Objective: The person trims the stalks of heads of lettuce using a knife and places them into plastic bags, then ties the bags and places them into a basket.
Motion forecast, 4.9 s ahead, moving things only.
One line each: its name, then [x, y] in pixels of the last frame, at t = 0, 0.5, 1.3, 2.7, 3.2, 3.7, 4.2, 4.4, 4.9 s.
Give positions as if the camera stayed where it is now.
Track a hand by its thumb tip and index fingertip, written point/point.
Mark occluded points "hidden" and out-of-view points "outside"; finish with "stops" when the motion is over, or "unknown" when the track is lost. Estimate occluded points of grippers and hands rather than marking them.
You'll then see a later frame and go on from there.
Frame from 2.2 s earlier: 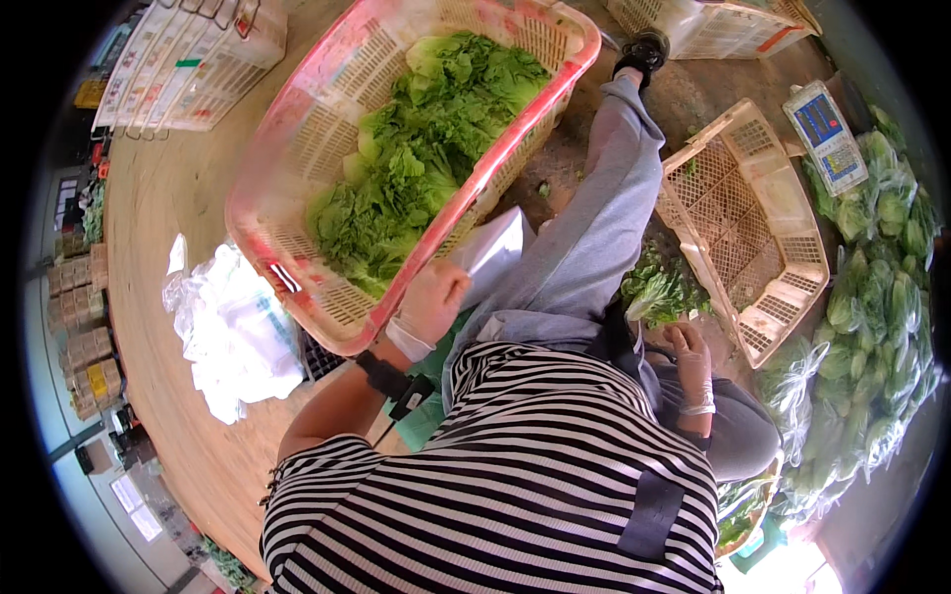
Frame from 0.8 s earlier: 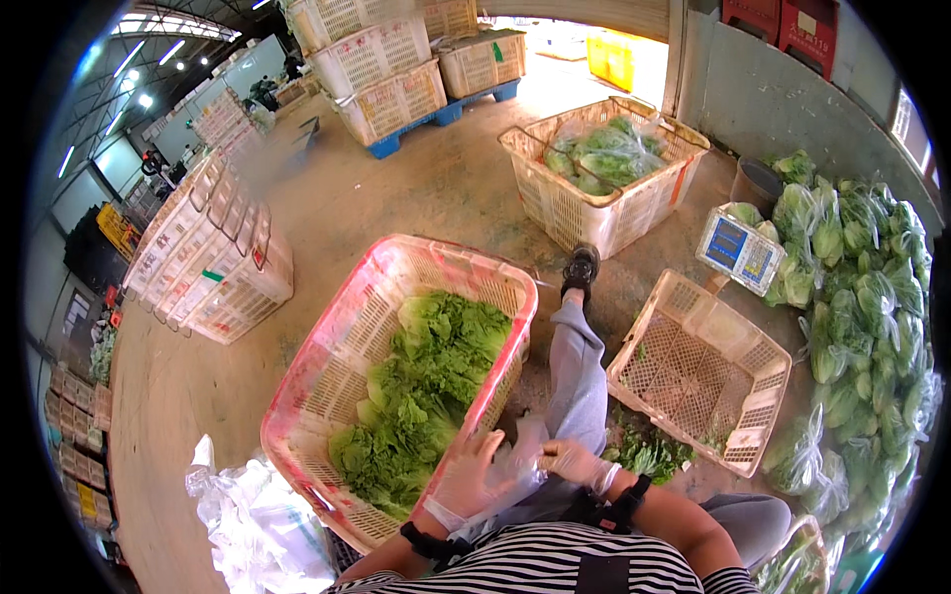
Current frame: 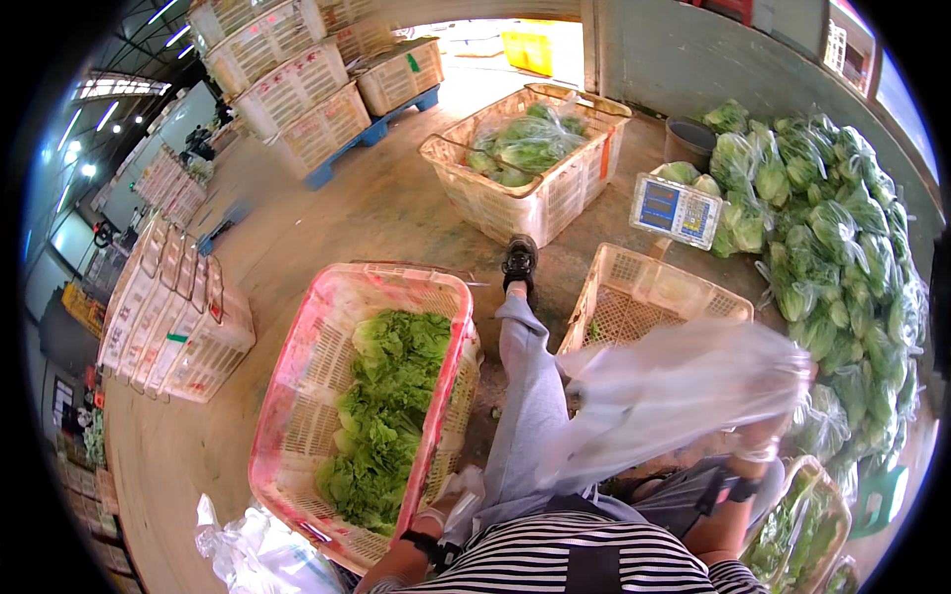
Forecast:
clear plastic bag: [676, 394] [606, 374] [639, 428] [641, 422] [636, 414] [633, 415] [683, 390] [667, 395] [672, 406]
left hand: [492, 501]/[495, 496] [526, 388]/[548, 379] [600, 432]/[587, 355] [605, 390]/[605, 384] [605, 388]/[604, 383] [617, 390]/[620, 380] [654, 406]/[651, 414] [594, 374]/[602, 389] [531, 344]/[531, 355]
right hand: [788, 384]/[769, 362] [583, 438]/[592, 407] [671, 406]/[629, 417] [668, 438]/[673, 436] [652, 446]/[649, 453] [652, 448]/[657, 457] [666, 398]/[660, 419] [713, 411]/[716, 414] [776, 432]/[778, 427]

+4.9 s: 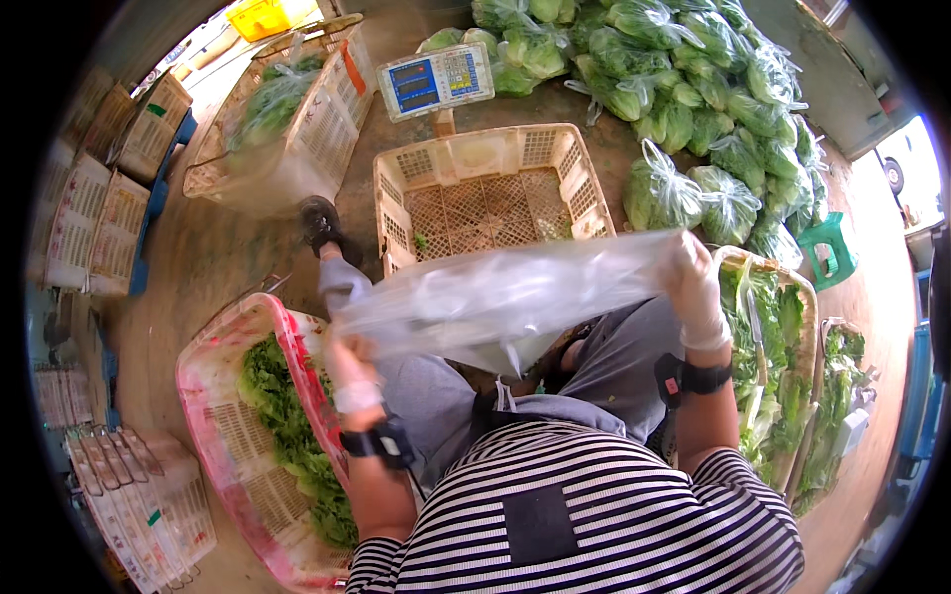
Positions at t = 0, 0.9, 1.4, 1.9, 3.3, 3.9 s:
clear plastic bag: [508, 297] [509, 183] [613, 89] [511, 208] [520, 213] [516, 222]
left hand: [339, 317]/[347, 327] [380, 253]/[378, 244] [395, 129]/[408, 116] [416, 219]/[422, 224] [459, 233]/[441, 229] [337, 443]/[330, 434]
right hand: [665, 251]/[664, 243] [658, 212]/[660, 201] [690, 124]/[692, 104] [613, 168]/[614, 151] [520, 230]/[520, 227] [539, 282]/[532, 274]

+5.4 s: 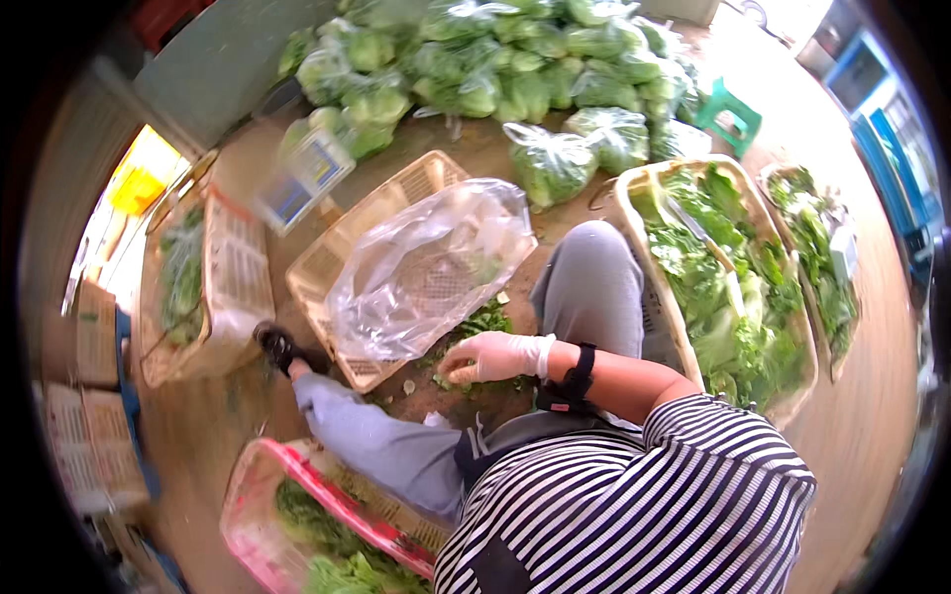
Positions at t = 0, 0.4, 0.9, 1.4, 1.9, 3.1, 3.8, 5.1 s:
large lettuce head: [357, 576] [462, 385] [614, 319] [633, 314] [687, 307] [708, 306] [664, 263] [641, 285]
knife: [698, 232] [698, 232] [698, 232] [685, 238] [700, 281] [731, 284] [709, 187] [668, 230]
left hand: [332, 522]/[314, 510] [444, 373]/[416, 327] [617, 340]/[611, 270] [623, 288]/[626, 272] [694, 309]/[691, 271] [697, 242]/[687, 245] [619, 240]/[627, 223] [635, 285]/[613, 249]
right hand: [454, 382]/[443, 370] [496, 407]/[450, 348] [658, 341]/[631, 275] [702, 261]/[709, 249] [725, 309]/[731, 288] [708, 302]/[692, 289] [706, 249]/[689, 219] [658, 235]/[667, 226]

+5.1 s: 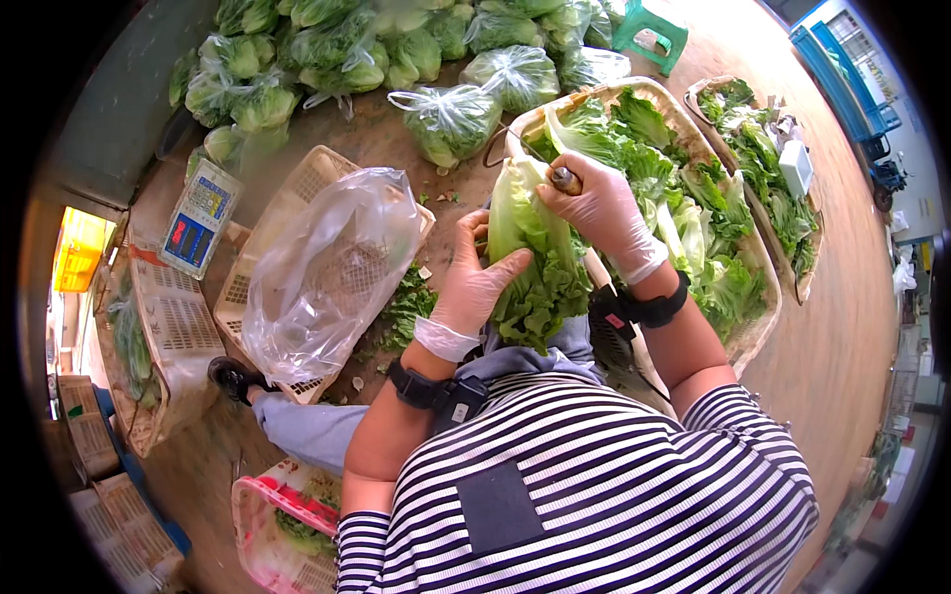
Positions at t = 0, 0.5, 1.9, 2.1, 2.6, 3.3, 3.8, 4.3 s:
large lettuce head: [535, 252] [502, 255] [350, 281] [337, 286] stops
knife: [563, 178] [640, 123] [417, 164] [449, 167] [529, 177] [607, 88] [495, 123] hidden
left hand: [526, 255]/[496, 217] [473, 251]/[489, 226] [332, 306]/[329, 319] [315, 336]/[323, 322] [381, 575]/[379, 573] [450, 523]/[434, 517] [448, 509]/[430, 503] [418, 539]/[410, 542]
right hand: [545, 191]/[556, 177] [623, 171]/[627, 154] [408, 190]/[407, 171] [530, 212]/[532, 205] [536, 200]/[544, 175] [567, 148]/[566, 133] [500, 170]/[494, 159] [479, 158]/[473, 154]

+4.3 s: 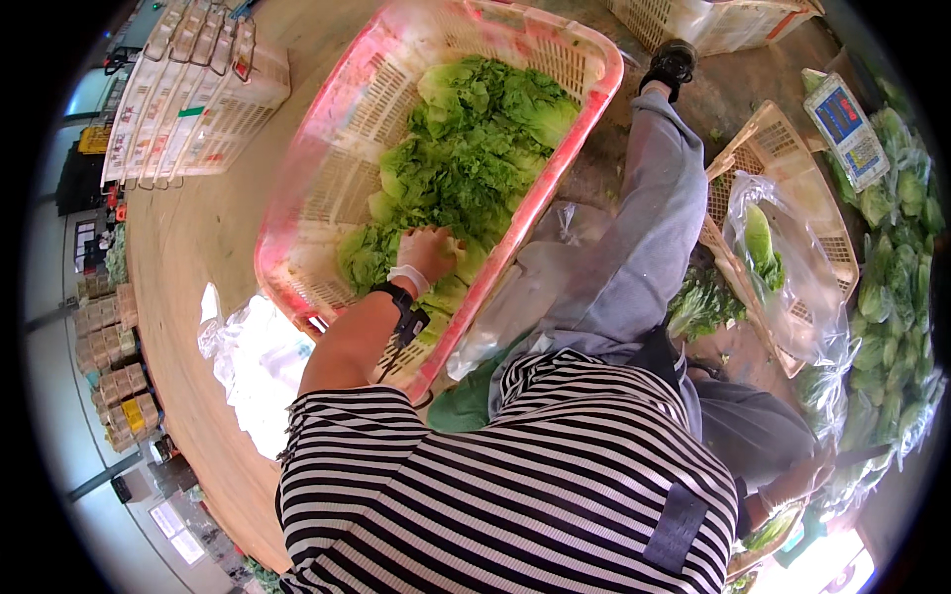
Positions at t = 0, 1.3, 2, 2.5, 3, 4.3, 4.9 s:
leafy lettuce head: [438, 264] [754, 530] [785, 541] [793, 566] [833, 330] [774, 238] [800, 250]
knife: hidden [744, 542] [777, 533] [707, 566] [797, 521] [847, 363] [843, 372]
right hand: [828, 452]/[828, 442] [758, 528]/[775, 495] [754, 543]/[762, 549] [702, 561]/[693, 558] [792, 514]/[783, 510] [827, 346]/[826, 354] [827, 351]/[824, 358]

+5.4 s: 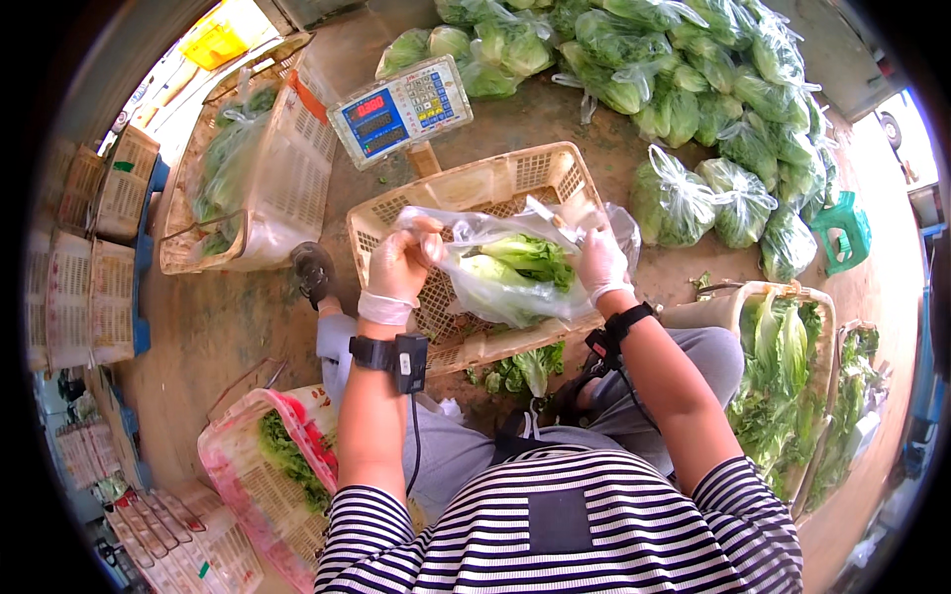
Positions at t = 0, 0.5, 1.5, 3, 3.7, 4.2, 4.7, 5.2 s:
clear plastic bag: [517, 264] [484, 279] [516, 295] [494, 286] [511, 280] stops
pale green lettuce head: hidden hidden hidden hidden [410, 523] [410, 523] [388, 530] [311, 556]
knife: [557, 223] [748, 205] [647, 351] hidden [692, 232] [680, 280] [667, 322] [598, 377]
left hand: [412, 234]/[430, 230] [301, 290]/[337, 236] [392, 294]/[413, 283] [379, 336]/[378, 317] [411, 518]/[399, 504] [421, 515]/[406, 498] [393, 529]/[371, 514] [282, 580]/[265, 537]
right hand: [573, 250]/[589, 240] [704, 196]/[709, 202] [653, 326]/[663, 329] [599, 248]/[581, 238] [666, 274]/[655, 255] [660, 309]/[644, 294] [664, 323]/[650, 300] [583, 421]/[574, 408]

